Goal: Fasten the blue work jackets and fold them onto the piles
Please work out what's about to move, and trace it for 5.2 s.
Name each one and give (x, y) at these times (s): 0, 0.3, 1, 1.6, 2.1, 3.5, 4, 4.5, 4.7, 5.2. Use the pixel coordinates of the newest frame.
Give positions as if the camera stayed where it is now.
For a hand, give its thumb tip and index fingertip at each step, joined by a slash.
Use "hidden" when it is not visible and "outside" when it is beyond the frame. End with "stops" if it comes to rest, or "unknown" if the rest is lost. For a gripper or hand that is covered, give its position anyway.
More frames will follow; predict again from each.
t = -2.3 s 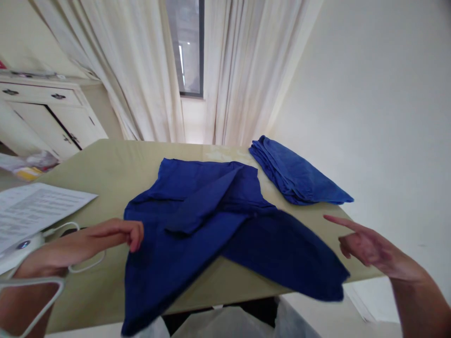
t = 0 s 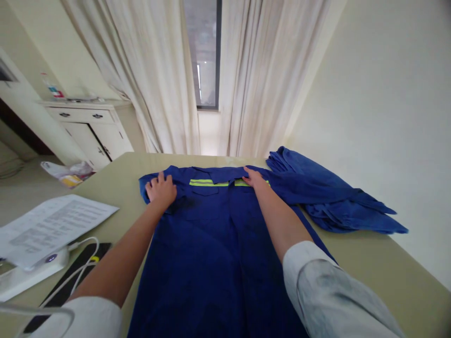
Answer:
blue work jacket with reflective stripes: (220, 246) (218, 241) (238, 236) (239, 243) (242, 249) (238, 239) stops
left hand: (173, 185)/(168, 179) (187, 196)/(185, 196) (220, 181)/(222, 177) (224, 184)/(229, 180) (230, 187)/(232, 181) outside outside outside outside outside

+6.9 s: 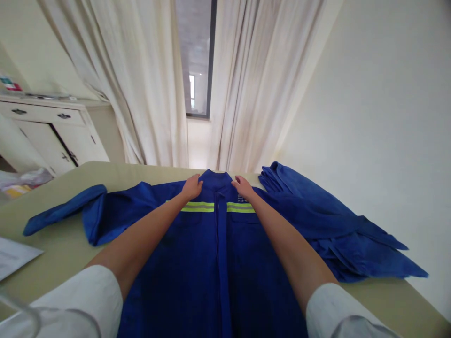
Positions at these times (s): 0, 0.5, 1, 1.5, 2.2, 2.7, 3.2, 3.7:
blue work jacket with reflective stripes: (220, 258) (218, 264) (217, 299) (218, 302) (218, 315) (218, 314) (220, 321) (219, 325)
left hand: (201, 181)/(201, 175) (199, 190)/(203, 187) outside outside unknown
right hand: (232, 182)/(233, 177) (238, 195)/(229, 189) outside unknown

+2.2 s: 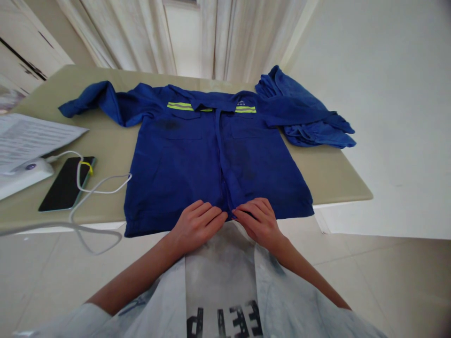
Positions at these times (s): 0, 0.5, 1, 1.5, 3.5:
blue work jacket with reflective stripes: (219, 157) (219, 157) (221, 160) (220, 161) (221, 167)
left hand: (222, 218)/(225, 216) (223, 218)/(227, 216) (223, 222)/(228, 219) (227, 230)/(232, 225) (205, 124)/(207, 112)
right hand: (238, 215)/(230, 214) (238, 214)/(230, 214) (230, 224)/(225, 210) (239, 216)/(235, 216) (228, 129)/(228, 126)

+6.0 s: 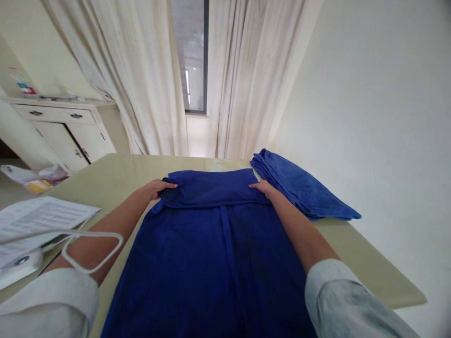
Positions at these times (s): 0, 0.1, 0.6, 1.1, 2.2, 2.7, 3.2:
blue work jacket with reflective stripes: (222, 244) (221, 237) (216, 215) (224, 255) (231, 269) (220, 213) (212, 204)
left hand: (180, 182)/(173, 180) (179, 176)/(172, 173) (185, 213)/(180, 193) outside/(169, 301) outside/(175, 319) (149, 176)/(151, 184) (176, 182)/(163, 181)
right hand: (248, 181)/(254, 180) (249, 175)/(253, 174) (255, 201)/(260, 188) (306, 294)/(304, 260) (358, 312)/(330, 269) (313, 178)/(314, 164) (262, 190)/(271, 187)

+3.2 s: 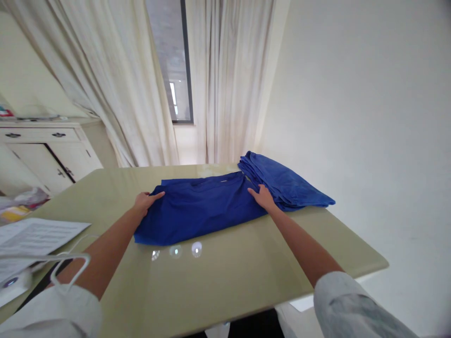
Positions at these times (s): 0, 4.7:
blue work jacket with reflective stripes: (203, 207) (193, 177)
pile of folded blue workwear: (286, 184) (183, 195)
left hand: (166, 190)/(153, 190) (158, 163)/(145, 163)
right hand: (248, 189)/(257, 185) (161, 224)/(172, 197)

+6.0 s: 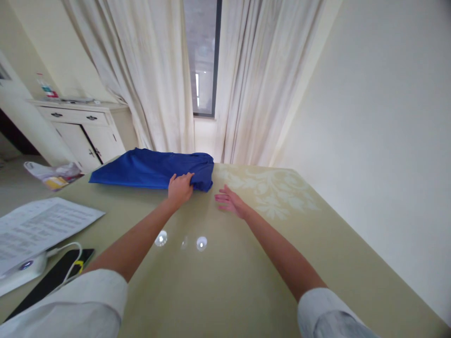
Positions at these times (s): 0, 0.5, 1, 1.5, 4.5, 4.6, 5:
blue work jacket with reflective stripes: (162, 167) (232, 261) (251, 309) (234, 297) (231, 263) (231, 262) (235, 263)
pile of folded blue workwear: (144, 177) (155, 170) stops
left hand: (194, 188)/(198, 177) (203, 215)/(204, 208) (164, 289)/(174, 253) (185, 212)/(198, 205) (225, 187)/(222, 186) unknown
right hand: (223, 184)/(217, 189) (294, 220)/(289, 216) (359, 251)/(330, 242) (269, 209)/(269, 194) (236, 204)/(238, 196) (235, 204)/(237, 196) (240, 209)/(237, 197)

